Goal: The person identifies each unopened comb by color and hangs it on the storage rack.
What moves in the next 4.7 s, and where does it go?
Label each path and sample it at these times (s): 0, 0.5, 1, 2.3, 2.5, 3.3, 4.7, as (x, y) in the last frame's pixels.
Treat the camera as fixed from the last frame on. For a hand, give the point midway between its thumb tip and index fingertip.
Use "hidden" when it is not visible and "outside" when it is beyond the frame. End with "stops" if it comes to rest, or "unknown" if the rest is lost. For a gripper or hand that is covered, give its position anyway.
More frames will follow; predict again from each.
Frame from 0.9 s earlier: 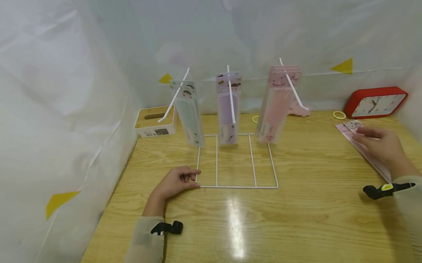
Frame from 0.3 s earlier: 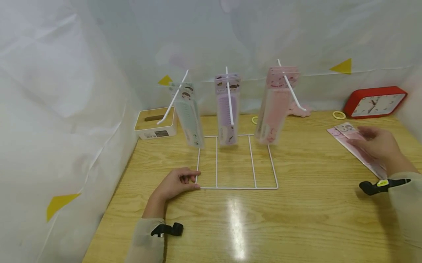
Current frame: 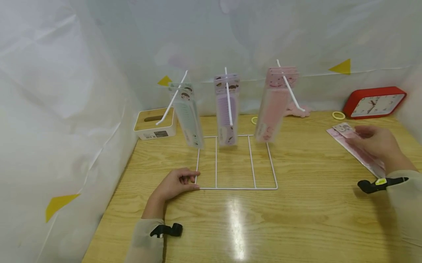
pink comb in clear packet with cartoon header: (361, 149) (353, 146) hidden (333, 133) (323, 128) (302, 156) (274, 112)
right hand: (353, 133) (340, 134) (343, 127) (329, 125) (331, 132) (311, 134) (307, 114)

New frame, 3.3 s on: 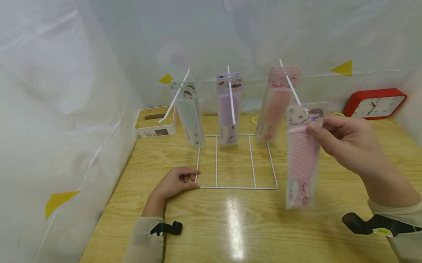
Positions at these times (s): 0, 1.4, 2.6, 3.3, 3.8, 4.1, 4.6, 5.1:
pink comb in clear packet with cartoon header: (303, 156) (276, 112) stops
pink comb in packet with pink header: (355, 153) (355, 153) (356, 158) (350, 154) (344, 151) (332, 148) (312, 155) (294, 143)
right hand: (313, 134) (308, 114) (347, 135) (340, 129) (344, 125) (346, 126) (329, 131) (310, 120)

